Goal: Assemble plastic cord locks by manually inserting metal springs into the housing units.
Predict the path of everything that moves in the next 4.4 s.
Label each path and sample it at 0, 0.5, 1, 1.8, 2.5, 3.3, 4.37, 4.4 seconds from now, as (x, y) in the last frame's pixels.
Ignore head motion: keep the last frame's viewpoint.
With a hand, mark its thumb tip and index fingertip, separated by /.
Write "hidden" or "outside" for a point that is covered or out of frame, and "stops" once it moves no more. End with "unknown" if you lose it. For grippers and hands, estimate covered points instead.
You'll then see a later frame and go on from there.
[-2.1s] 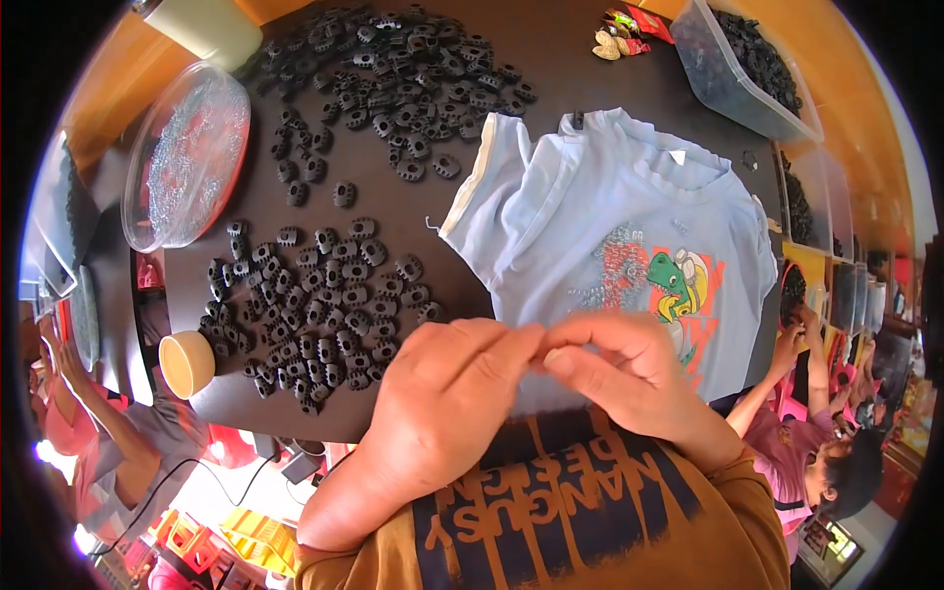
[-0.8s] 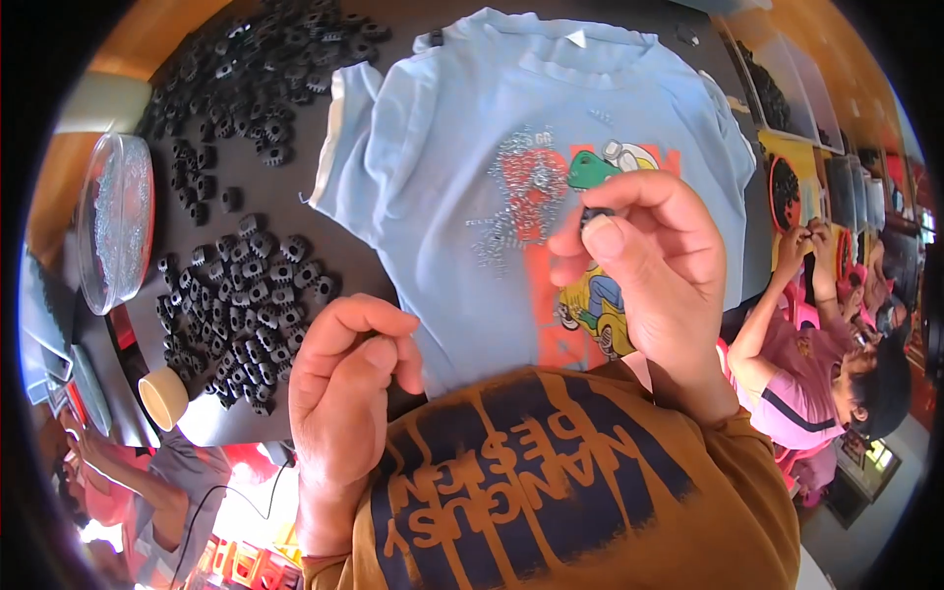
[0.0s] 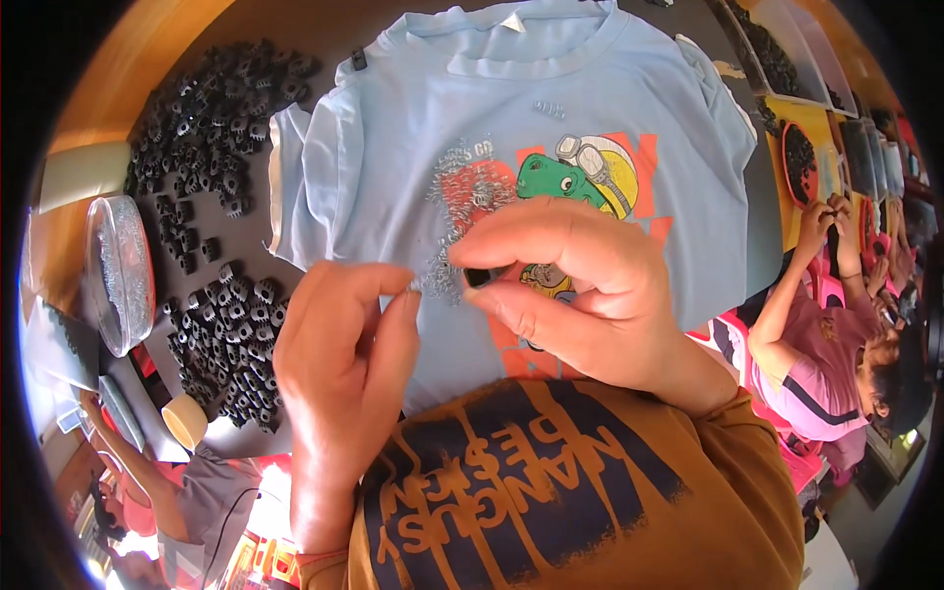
black cord lock housing: (478, 276) (466, 303) (465, 313) (510, 307) (489, 327) (482, 327) (475, 335) (474, 336)
small metal spring: (416, 286) (431, 322) (452, 310) (503, 307) (482, 327) hidden hidden hidden
black cord lock plunger: hidden hidden hidden (372, 339) (437, 350) (454, 320) (449, 329) (449, 330)
left hand: (396, 303)/(394, 289) (401, 339)/(407, 320) (419, 330)/(431, 308) (360, 360)/(383, 270) (394, 352)/(422, 320) (440, 319)/(447, 295) (428, 337)/(428, 305) (430, 338)/(430, 306)
right hand: (496, 297)/(470, 262) (481, 316)/(473, 286) (480, 320)/(482, 301) (506, 339)/(503, 287) (494, 352)/(480, 310) (485, 360)/(476, 316) stops

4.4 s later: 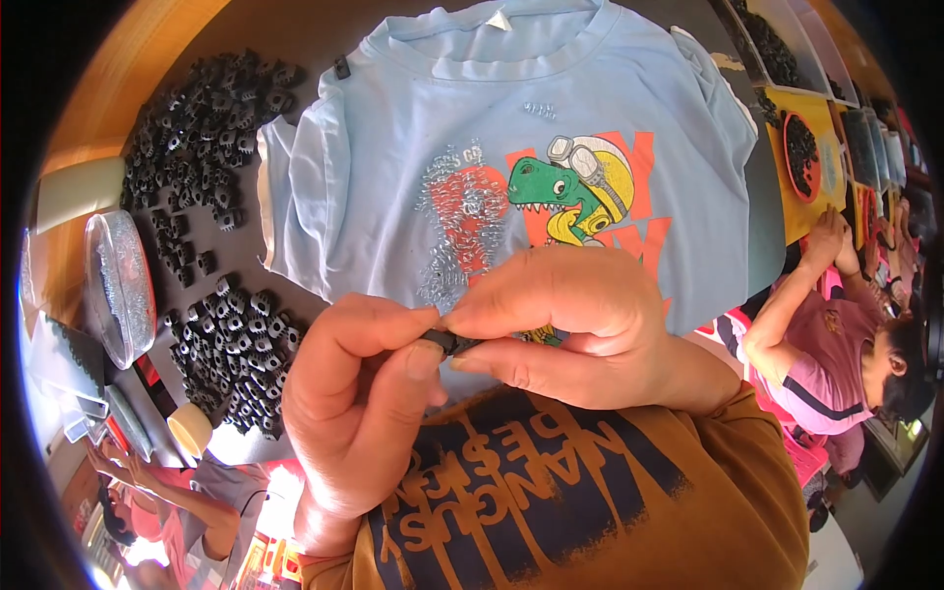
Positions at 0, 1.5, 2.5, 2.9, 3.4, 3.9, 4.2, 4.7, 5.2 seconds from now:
black cord lock housing: (465, 345) (473, 298) hidden hidden hidden hidden hidden hidden hidden
black cord lock plunger: (438, 341) (460, 298) hidden hidden hidden hidden hidden hidden hidden
black cord lock housing: hidden hidden hidden hidden hidden hidden hidden (267, 289) (358, 331)
left hand: (420, 348)/(418, 317) (477, 302)/(449, 268) (429, 354)/(411, 325) (374, 361)/(359, 340) (241, 228)/(228, 211) (235, 234)/(226, 230) (241, 230)/(233, 222) (261, 308)/(251, 308) (355, 347)/(338, 344)
right hand: (478, 366)/(463, 329) (491, 303)/(464, 290) unknown

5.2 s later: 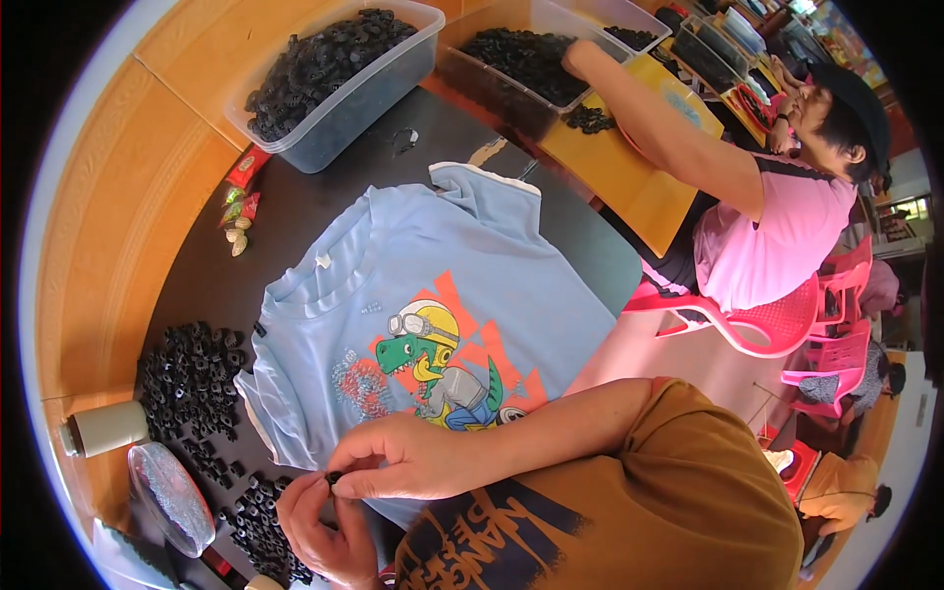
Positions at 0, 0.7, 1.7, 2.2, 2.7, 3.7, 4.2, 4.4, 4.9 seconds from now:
black cord lock housing: (333, 478) (348, 471) (367, 466) (360, 467) (391, 551) (395, 561) (397, 566) (368, 518) (354, 450)
small metal spring: hidden hidden hidden hidden hidden hidden hidden (358, 430) (328, 451)
left hand: (338, 489)/(325, 488) (354, 489)/(336, 480) (231, 441)/(226, 440) (247, 452)/(242, 451) (275, 453)/(296, 438) (373, 449)/(363, 435) (370, 432)/(366, 422) (353, 443)/(349, 427) (320, 463)/(323, 446)
right hand: (344, 492)/(337, 483) (361, 484)/(343, 469) (384, 479)/(351, 460) (373, 485)/(342, 458) (409, 551)/(383, 542) (433, 575)/(416, 562) (418, 565)/(394, 556) (390, 523)/(353, 503) (367, 475)/(335, 447)

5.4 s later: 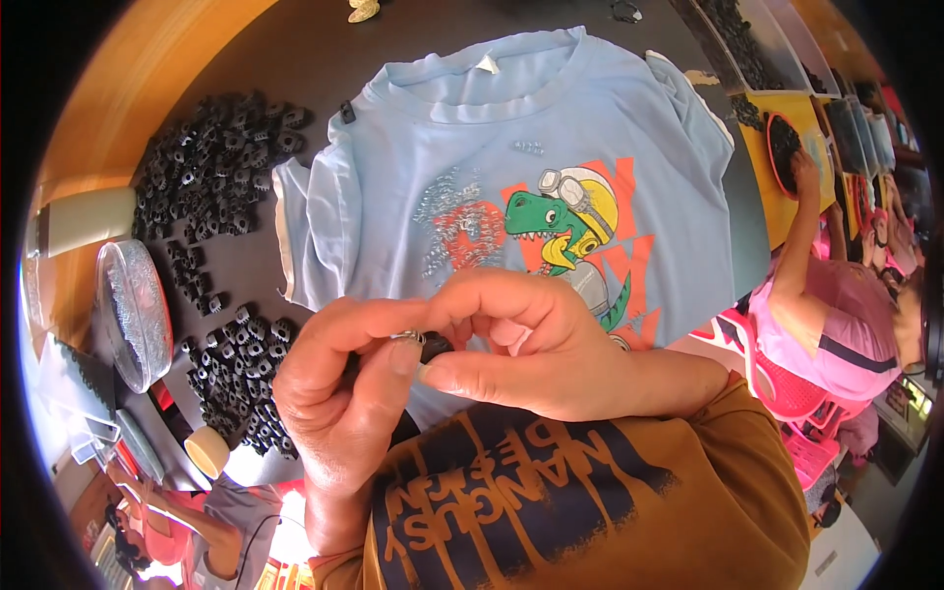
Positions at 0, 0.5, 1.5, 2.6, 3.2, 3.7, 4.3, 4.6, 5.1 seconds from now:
black cord lock housing: (435, 348) (432, 361) (428, 388) (442, 371) (436, 378) (436, 386) (440, 369) (443, 369) (434, 359)
black cord lock plunger: (351, 366) (343, 388) (323, 368) hidden (401, 382) (410, 384) (427, 371) (431, 370) (423, 360)
small metal spring: (409, 338) (413, 358) (423, 388) (441, 372) (425, 379) hidden hidden hidden hidden
left hand: (407, 342)/(406, 303) (399, 368)/(399, 337) (343, 389)/(350, 313) (417, 370)/(422, 326) (390, 395)/(393, 357) (391, 398)/(399, 363) (406, 383)/(412, 335) (429, 368)/(409, 319) (428, 355)/(409, 309)
right hand: (437, 379)/(418, 343) (444, 397)/(437, 358) (440, 414)/(433, 384) (456, 397)/(439, 359) (451, 401)/(431, 372) (439, 413)/(436, 382) (448, 384)/(452, 360) (446, 393)/(449, 372) (449, 384)/(431, 351)

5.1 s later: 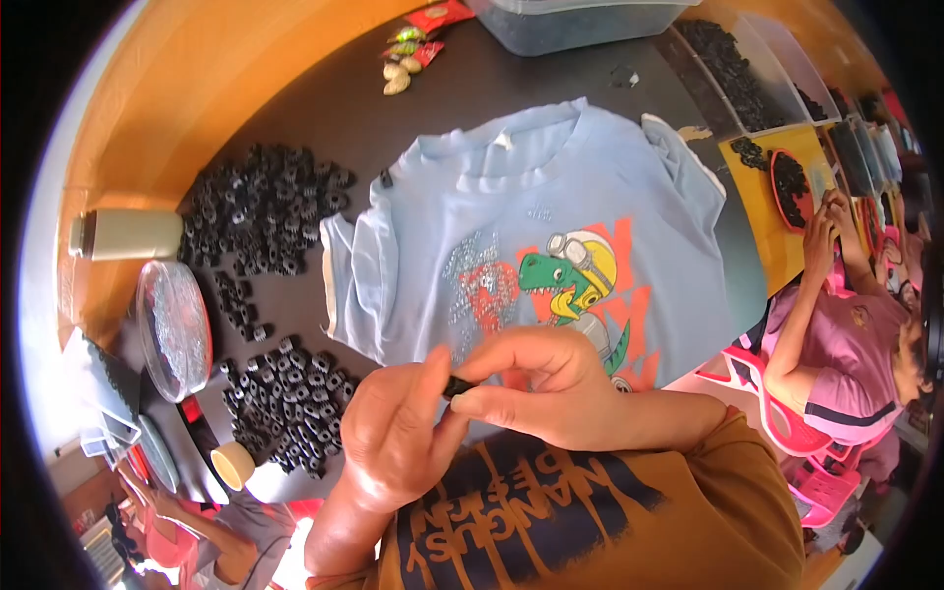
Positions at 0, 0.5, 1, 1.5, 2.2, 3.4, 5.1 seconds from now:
black cord lock housing: (457, 388) (459, 158) hidden hidden hidden hidden hidden
black cord lock plunger: (448, 388) (447, 147) hidden hidden hidden hidden hidden
black cord lock housing: hidden hidden hidden hidden (430, 376) (467, 477) (506, 361)
left hand: (452, 387)/(440, 346) (456, 194)/(463, 112) outside (312, 242)/(313, 221) (415, 390)/(415, 356) (444, 341)/(443, 324) (441, 376)/(445, 356)
right hand: (469, 408)/(455, 381) (489, 387)/(461, 354) (497, 379)/(470, 356) (474, 408)/(459, 394) (463, 407)/(439, 359) (470, 486)/(457, 471) (485, 380)/(475, 358)

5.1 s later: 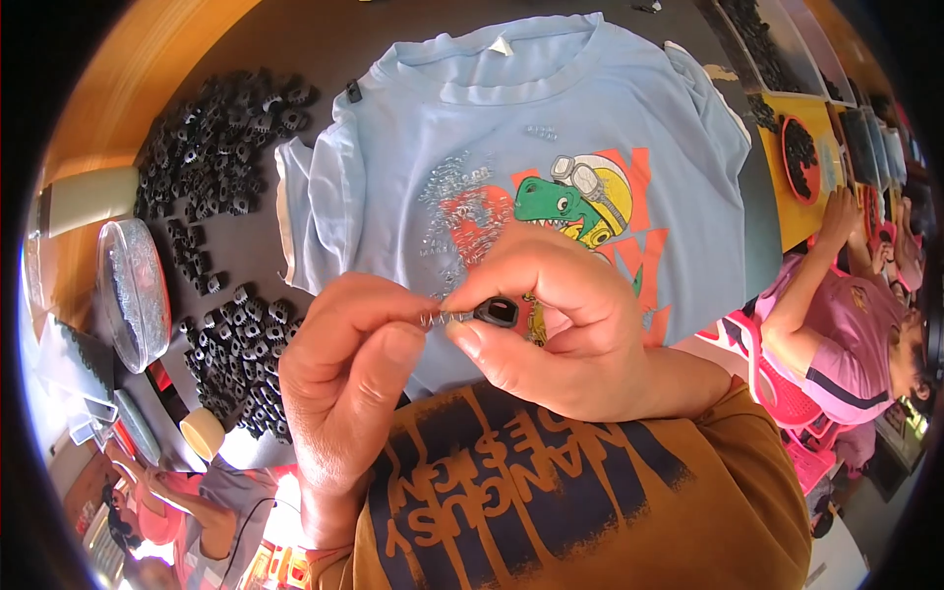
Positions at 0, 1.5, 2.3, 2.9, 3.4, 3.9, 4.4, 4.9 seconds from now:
black cord lock housing: (496, 311) (461, 337) (460, 331) (456, 328) (441, 338) (431, 351) (427, 370) (432, 351)
small metal spring: (444, 317) (460, 337) (460, 331) (458, 329) (443, 337) (427, 351) (419, 370) hidden
black cord lock plunger: hidden hidden hidden hidden (201, 255) (381, 366) (402, 370) (420, 351)
left hand: (412, 331)/(416, 304) (319, 349)/(285, 309) (219, 311)/(201, 280) (197, 263)/(197, 238) (201, 264)/(195, 252) (369, 384)/(357, 349) (382, 388)/(381, 357) (394, 372)/(400, 337)
right hand: (469, 336)/(456, 308) (456, 360)/(444, 336) (452, 356)/(438, 323) (455, 354)/(425, 315) (447, 365)/(414, 330) (446, 372)/(410, 340) (436, 390)/(417, 357) (437, 380)/(429, 352)

